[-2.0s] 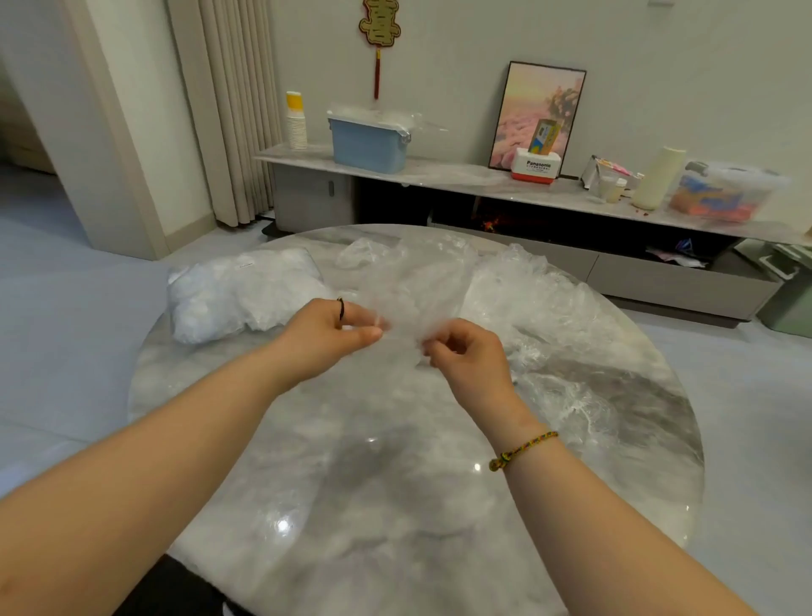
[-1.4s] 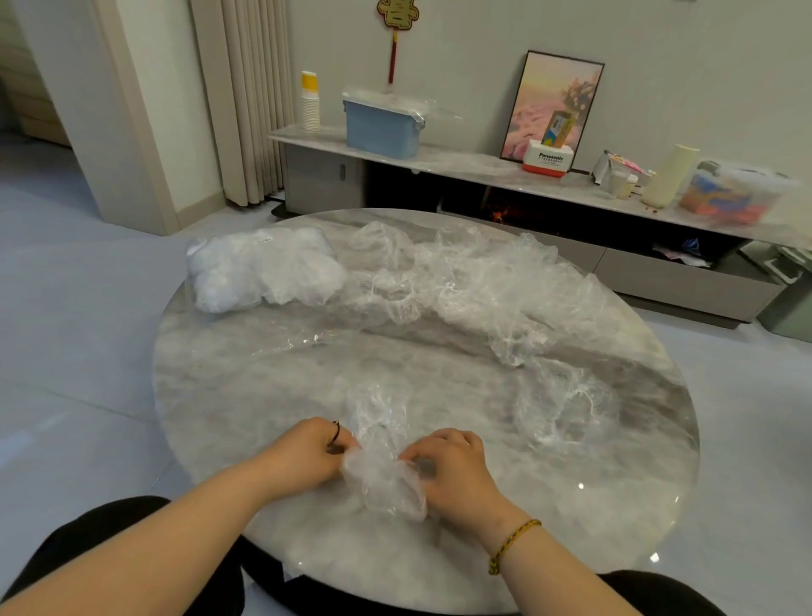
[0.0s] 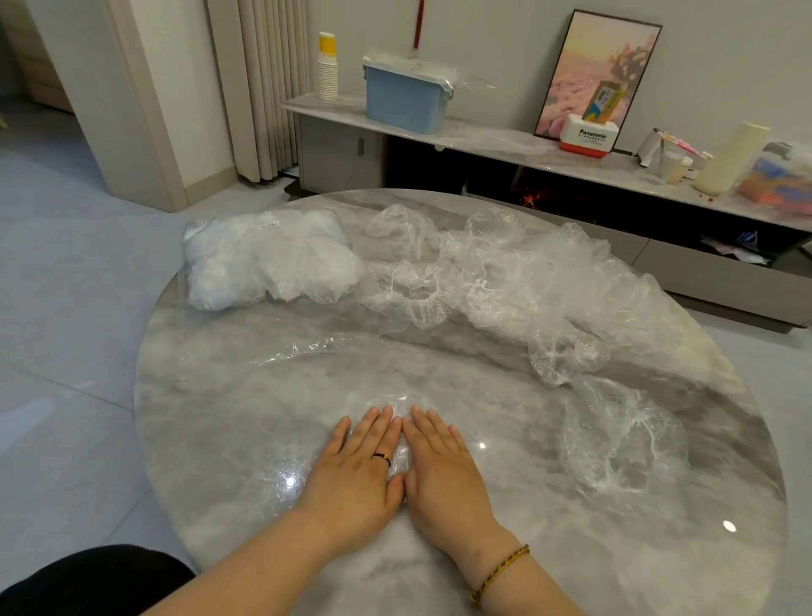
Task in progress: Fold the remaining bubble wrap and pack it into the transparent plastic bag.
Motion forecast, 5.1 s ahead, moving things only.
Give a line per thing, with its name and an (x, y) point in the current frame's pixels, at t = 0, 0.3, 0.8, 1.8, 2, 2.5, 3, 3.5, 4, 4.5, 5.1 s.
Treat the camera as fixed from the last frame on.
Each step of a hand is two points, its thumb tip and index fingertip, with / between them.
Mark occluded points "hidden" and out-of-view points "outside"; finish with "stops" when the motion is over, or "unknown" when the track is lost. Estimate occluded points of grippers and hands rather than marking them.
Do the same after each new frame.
clear plastic wrap piece: (398, 438) (408, 448) (406, 427) (279, 316) (251, 303) (242, 332) (231, 268) (215, 260) (207, 272) hidden hidden
clear plastic wrap piece: (622, 438) (622, 438) (622, 438) (622, 438) (622, 438) (622, 438) hidden hidden hidden hidden (615, 417)
transparent plastic bag of folded wrap: (269, 264) (269, 264) (269, 264) (249, 255) (246, 249) (251, 258) (252, 261) (262, 269) (262, 270) (262, 264) (261, 263)
left hand: (402, 479)/(395, 396) (400, 482)/(405, 396) (400, 440)/(402, 450) (198, 331)/(165, 275) (186, 333)/(167, 266) (205, 346)/(187, 265) (199, 344)/(199, 278) (193, 346)/(199, 276) (192, 342)/(195, 276) (204, 345)/(196, 278) (264, 359)/(250, 329)
right hand: (409, 462)/(402, 406) (425, 495)/(400, 442) (425, 402)/(430, 426) (293, 335)/(284, 322) (263, 317)/(251, 307) (259, 351)/(241, 339) (234, 285)/(224, 259) (211, 257)/(216, 262) (207, 294)/(196, 272) (201, 284)/(196, 251) (513, 425)/(540, 375)

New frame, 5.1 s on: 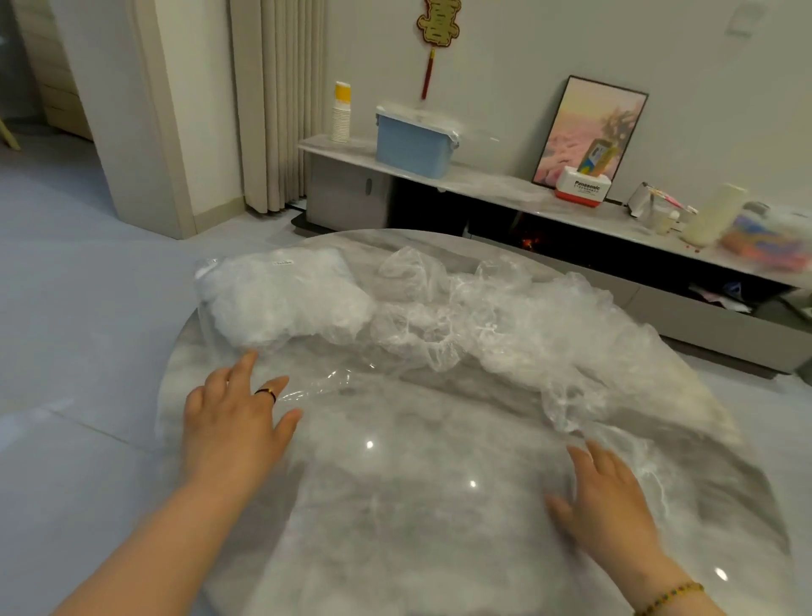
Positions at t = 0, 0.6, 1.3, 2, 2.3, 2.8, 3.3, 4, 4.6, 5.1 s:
clear plastic wrap piece: (628, 470) (558, 515) (482, 538) (501, 505) (482, 490) (472, 491) (487, 494) (476, 502) (491, 515) (487, 508)
left hand: (299, 405)/(285, 373) (423, 575)/(458, 468) (394, 554)/(408, 563) (453, 510)/(468, 497) (450, 508)/(426, 510) (462, 534)/(418, 508) (412, 547)/(431, 519) (397, 442)/(390, 412) (464, 549)/(452, 527) (481, 535)/(470, 458)
right hand: (538, 479)/(562, 428) (489, 562)/(469, 535) (516, 598)/(487, 549) (511, 503)/(513, 489) (489, 528)/(472, 484) (488, 545)/(457, 516) (499, 503)/(486, 471) (510, 483)/(508, 493) (514, 513)/(517, 452) (483, 497)/(470, 533)

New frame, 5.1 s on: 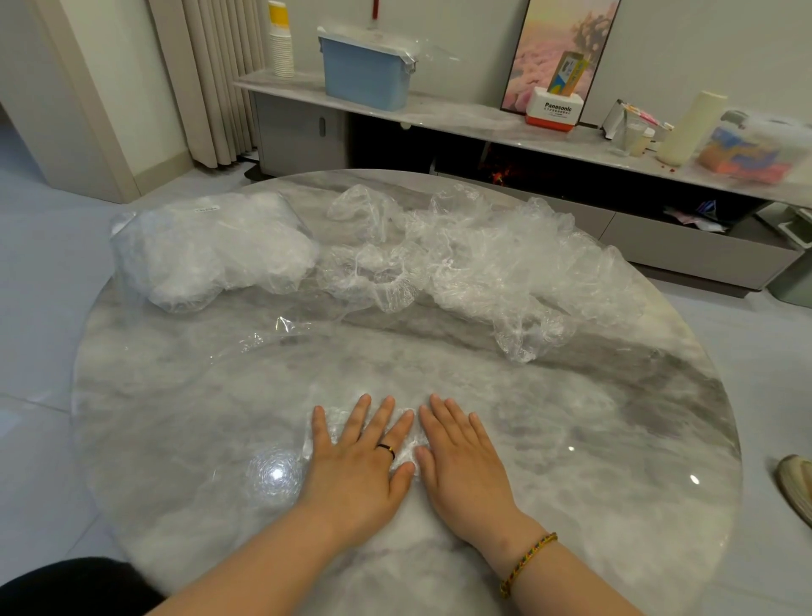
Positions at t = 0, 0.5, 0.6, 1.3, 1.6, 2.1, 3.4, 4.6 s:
clear plastic wrap piece: (403, 438) (427, 445) (429, 447) (416, 419) (419, 427) (399, 446) (413, 449) (402, 422)
left hand: (410, 465)/(411, 393) (409, 420)/(402, 380) (415, 418)/(404, 372) (422, 414)/(409, 417) (418, 404)/(418, 404) (364, 478)/(377, 472) (409, 468)/(416, 387) (195, 363)/(192, 369)
right hand: (422, 429)/(420, 465) (460, 414)/(482, 385) (466, 428)/(484, 414) (477, 377)/(480, 380) (434, 428)/(465, 427) (415, 476)/(408, 460) (423, 448)/(404, 435) (430, 446)/(420, 442)

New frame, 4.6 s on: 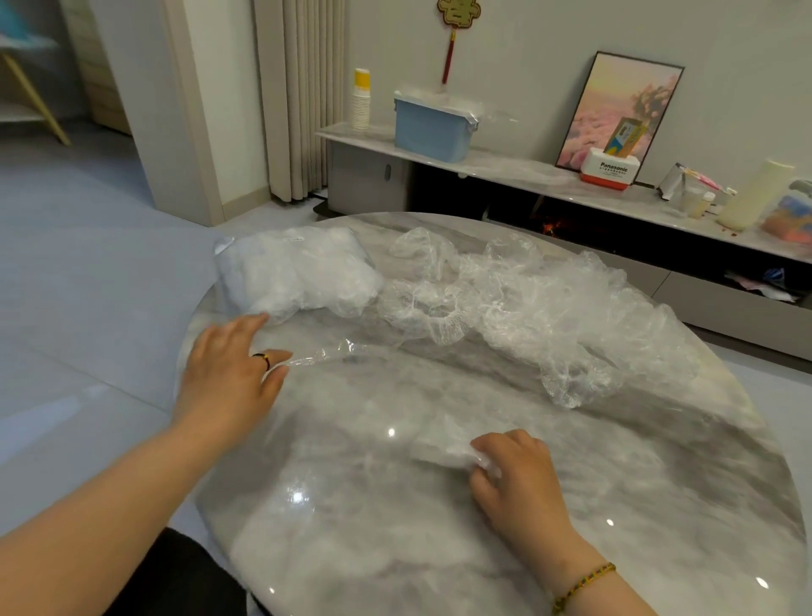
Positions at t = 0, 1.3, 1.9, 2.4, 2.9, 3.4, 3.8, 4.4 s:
clear plastic wrap piece: (450, 445) (264, 326) (255, 324) (270, 328) stops
clear plastic wrap piece: (428, 309) (428, 309) (428, 309) (425, 306) (436, 384) (441, 466) (439, 462) (454, 446)
left hand: (281, 368)/(274, 373) (224, 348)/(236, 294) (227, 346)/(238, 295) (280, 334)/(288, 321) (394, 466)/(419, 394) (397, 504)/(427, 507) (395, 453)/(387, 472) (416, 475)/(424, 489)
right hand: (475, 471)/(464, 466) (273, 315)/(264, 314) (278, 318)/(274, 316) (432, 326)/(435, 324) (449, 437)/(457, 449) (457, 528)/(464, 550) (470, 475)/(472, 482) (439, 512)/(432, 490)

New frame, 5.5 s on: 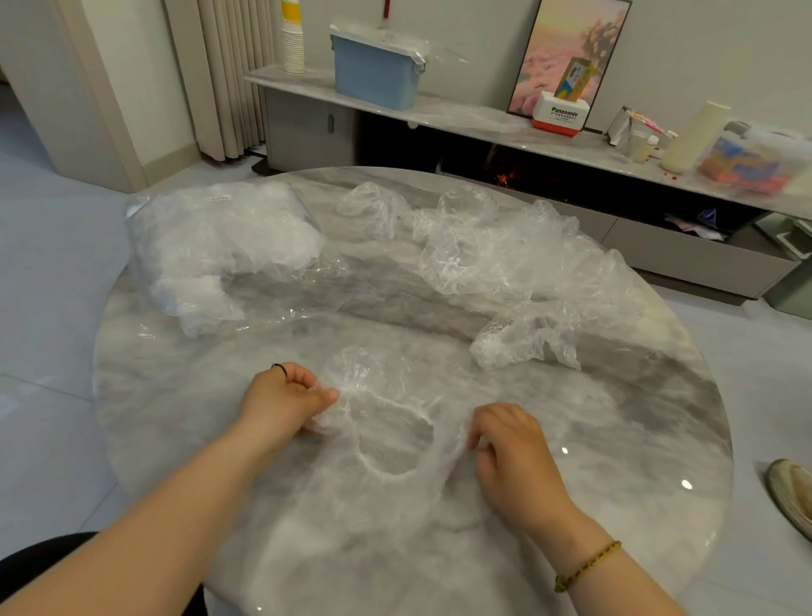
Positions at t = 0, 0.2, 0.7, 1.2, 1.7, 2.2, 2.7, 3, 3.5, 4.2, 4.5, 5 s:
clear plastic wrap piece: (387, 438) (383, 440) (380, 422) (381, 420) (379, 410) (388, 413) (387, 423) (383, 412) (388, 406) (389, 438) (409, 436) (392, 438)
left hand: (337, 390)/(319, 387) (343, 396)/(332, 381) (327, 372)/(312, 354) (320, 401)/(303, 350) (400, 515)/(402, 471) (359, 456)/(365, 467) (341, 434)/(340, 417) (390, 443)/(383, 472) (348, 445)/(386, 399) (327, 375)/(316, 345) (407, 426)/(390, 438) (397, 466)/(382, 453)
right hand: (483, 446)/(463, 439) (454, 456)/(421, 397) (488, 428)/(455, 429) (476, 428)/(482, 435) (486, 444)/(447, 402) (445, 444)/(450, 468) (432, 431)/(454, 406) (412, 478)/(393, 458) (463, 433)/(440, 420) (457, 418)/(453, 420) (468, 433)/(477, 382) (412, 425)/(408, 445)

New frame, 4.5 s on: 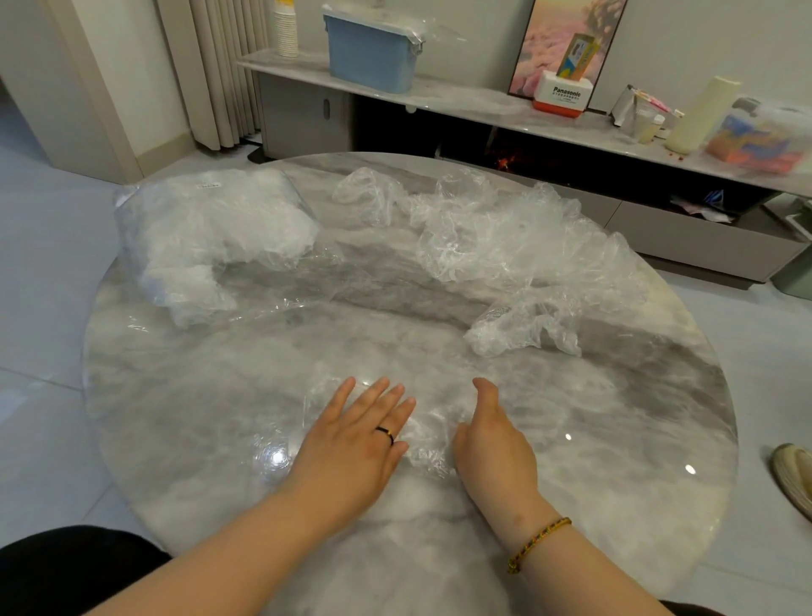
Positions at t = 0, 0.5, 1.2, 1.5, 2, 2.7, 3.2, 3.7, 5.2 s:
clear plastic wrap piece: (406, 425) (389, 427) (411, 437) (395, 452) (407, 431) (410, 397) (401, 408) (412, 416) (366, 415)
left hand: (402, 415)/(386, 427) (393, 455)/(379, 442) (396, 401)/(393, 373) (386, 438)/(378, 395) (411, 418)/(393, 415) (378, 419)/(376, 423) (369, 418)/(344, 442) (417, 415)/(416, 398) (368, 448)/(368, 378)
right hand: (466, 421)/(475, 370) (408, 414)/(405, 434) (430, 401)/(450, 361) (466, 423)/(456, 418) (470, 367)/(511, 339) (419, 421)/(410, 419) (420, 398)/(433, 442) (429, 414)/(439, 378) (394, 416)/(378, 414)

